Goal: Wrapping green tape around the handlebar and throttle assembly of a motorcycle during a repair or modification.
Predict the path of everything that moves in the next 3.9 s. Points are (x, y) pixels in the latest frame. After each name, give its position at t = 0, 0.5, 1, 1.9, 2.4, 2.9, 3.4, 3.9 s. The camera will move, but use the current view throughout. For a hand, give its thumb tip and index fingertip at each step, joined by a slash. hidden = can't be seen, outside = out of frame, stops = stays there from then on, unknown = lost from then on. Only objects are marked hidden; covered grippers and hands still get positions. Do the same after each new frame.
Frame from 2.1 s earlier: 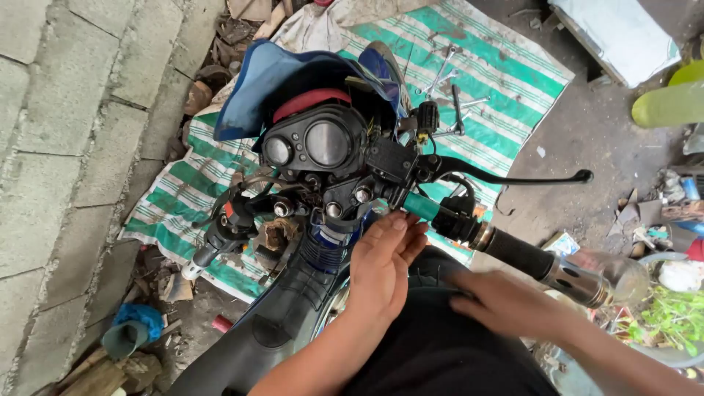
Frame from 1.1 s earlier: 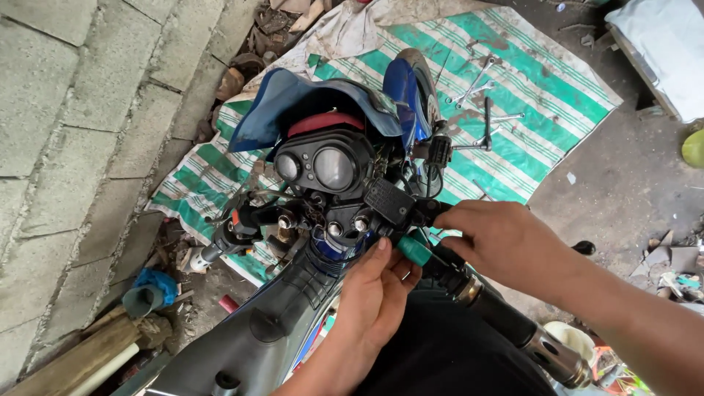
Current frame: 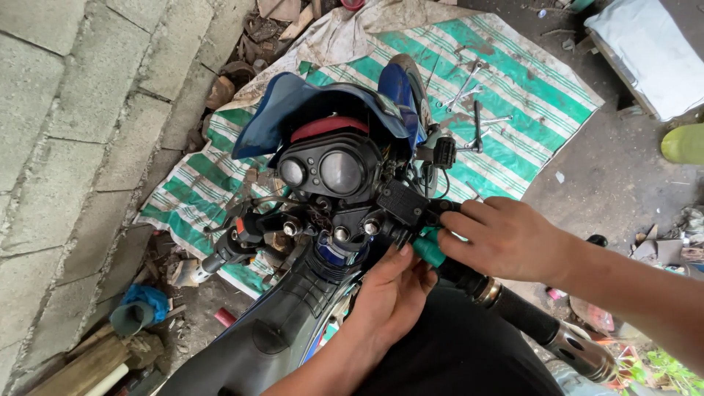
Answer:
green tape strip: (429, 250) (428, 247) (444, 236) (434, 240) (427, 263) (402, 305) (401, 299) (430, 253)
left hand: (410, 246)/(407, 249) (417, 255)/(396, 268) (419, 252)/(399, 262) (431, 251)/(421, 224) (412, 243)/(402, 254) (419, 274)/(406, 234) (422, 268)/(413, 240) (428, 259)/(416, 234)
right hand: (444, 231)/(451, 237) (451, 233)/(438, 222) (450, 227)/(476, 224) (424, 238)/(444, 241) (413, 316)/(408, 339) (358, 380)/(367, 385) (362, 387)/(379, 358) (385, 312)/(400, 289)

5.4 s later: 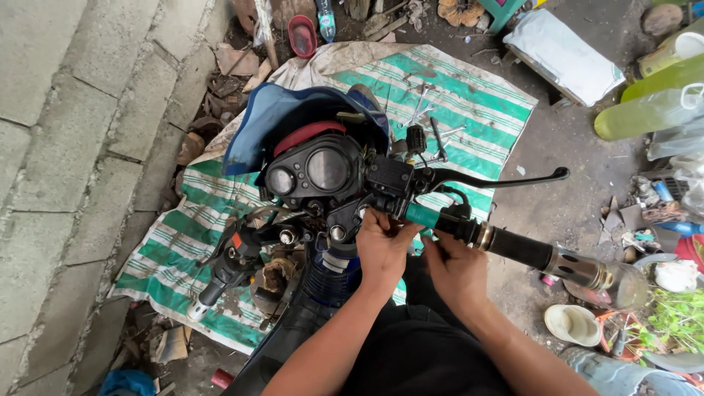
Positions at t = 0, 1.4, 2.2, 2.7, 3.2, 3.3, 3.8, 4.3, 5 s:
green tape strip: (422, 217) (424, 224) (425, 221) (427, 222) (431, 204) (432, 203) (432, 202) (430, 200) (424, 206)
left hand: (414, 223)/(382, 228) (396, 224)/(412, 226) (396, 220)/(422, 229) (396, 220)/(426, 239) (429, 192)/(413, 227) (426, 187)/(432, 201) (430, 195)/(426, 193) (189, 120)/(214, 135) (424, 178)/(421, 192)
right hand: (422, 239)/(428, 238) (470, 208)/(464, 211) (431, 210)/(446, 200) (438, 216)/(446, 201) (443, 208)/(450, 187) (435, 209)/(448, 181) (433, 209)/(440, 184) (444, 197)/(449, 172) (434, 208)/(446, 187)

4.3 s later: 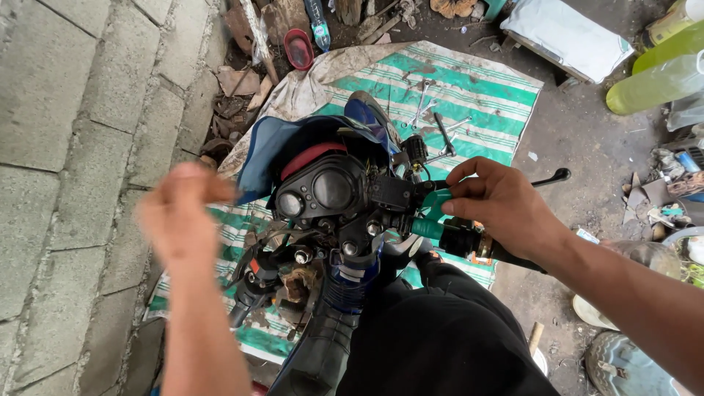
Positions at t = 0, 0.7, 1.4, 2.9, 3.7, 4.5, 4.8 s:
green tape strip: (432, 215) (424, 222) (422, 237) (415, 269) (424, 262) (428, 232) (430, 231)
left hand: (196, 169)/(221, 179) (423, 198)/(423, 208) (426, 260)/(423, 247) (409, 323)/(412, 302) (410, 321)/(425, 318) (436, 232)/(434, 212) (447, 227)/(443, 209)
right hand: (446, 211)/(449, 186) (437, 223)/(447, 201) (442, 248)/(448, 227) (424, 279)/(427, 280) (425, 260)/(427, 276) (428, 242)/(443, 271) (430, 240)/(447, 269)

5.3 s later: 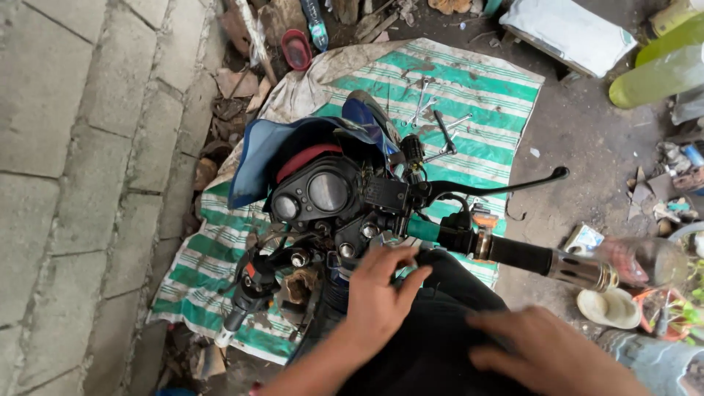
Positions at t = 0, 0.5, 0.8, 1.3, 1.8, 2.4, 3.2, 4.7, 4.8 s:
green tape strip: (422, 229) (425, 235) (428, 235) (433, 231) (431, 233) (428, 224) (432, 212) (419, 269) (417, 270)
left hand: (427, 269)/(416, 252) (413, 254)/(421, 248) (414, 237)/(422, 241) (413, 236)/(421, 241) (416, 240)/(424, 251) (402, 226)/(411, 223) (433, 220)/(396, 163) (415, 317)/(408, 303) (415, 318)/(409, 309)
right hand: (471, 359)/(465, 322) (569, 271)/(527, 231) (514, 217)/(484, 201) (451, 209)/(453, 213) (430, 213)/(448, 207) (439, 218)/(448, 204) (442, 222)/(449, 198) (421, 267)/(417, 287) (419, 272)/(423, 293)

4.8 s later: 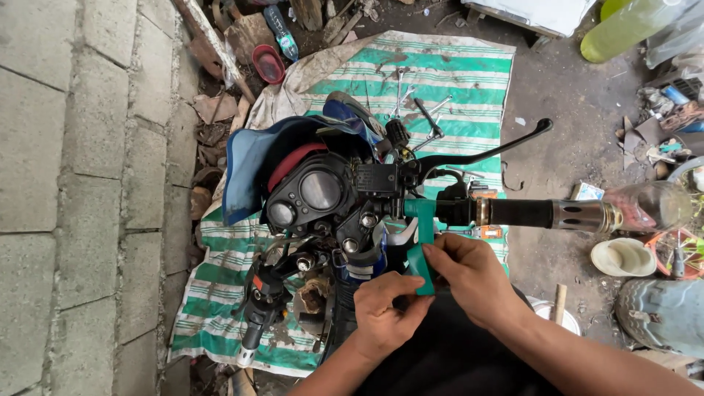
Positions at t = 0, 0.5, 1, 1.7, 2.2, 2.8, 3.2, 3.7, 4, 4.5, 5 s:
green tape strip: (421, 242) (425, 245) (422, 209) (422, 202) (416, 201) (422, 203) (424, 199) (424, 198) (419, 194) (420, 185) (427, 185)
left hand: (429, 291)/(421, 283) (442, 342)/(452, 321) (432, 208)/(437, 192) (429, 210)/(427, 195) (434, 230)/(406, 216) (414, 224)/(419, 223) (417, 220)/(421, 221) (412, 216)/(419, 229) (407, 215)/(417, 225) (420, 169)/(417, 148) (428, 174)/(428, 119)
right hand: (425, 247)/(433, 267) (425, 249)/(435, 268) (425, 229)/(425, 239) (420, 231)/(442, 248) (551, 307)/(515, 270) (464, 181)/(441, 187) (446, 181)/(446, 189) (435, 184)/(437, 187) (428, 182)/(437, 174) (427, 187)/(436, 165) (429, 187)/(441, 165)

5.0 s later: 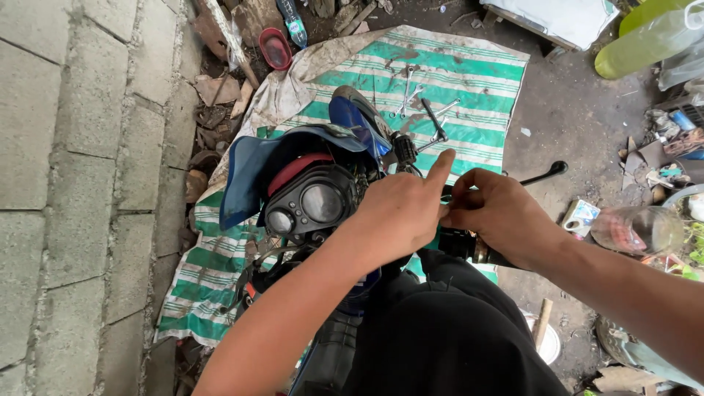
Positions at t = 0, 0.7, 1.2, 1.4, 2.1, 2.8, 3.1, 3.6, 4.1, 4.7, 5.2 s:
green tape strip: (439, 225) (435, 212) (433, 212) (432, 212) (429, 259) (428, 257) (428, 257) (433, 248) stops
left hand: (439, 211)/(446, 154) (425, 216)/(427, 153) (437, 199)/(438, 141) (435, 203)/(437, 147) (435, 275)/(441, 244) (419, 298)/(433, 310) (428, 308)/(435, 303) (435, 262)/(442, 245) (444, 252)/(442, 236) (438, 246)/(440, 229) (420, 271)/(425, 256)
right hand: (439, 223)/(453, 200) (439, 229)/(435, 175) (439, 229)/(450, 156) (436, 248)/(432, 192) (441, 240)/(434, 228) (421, 266)/(425, 284) (428, 270)/(428, 276) (431, 253)/(432, 273) (435, 253)/(442, 283) (544, 355)/(511, 303) (462, 229)/(457, 239)

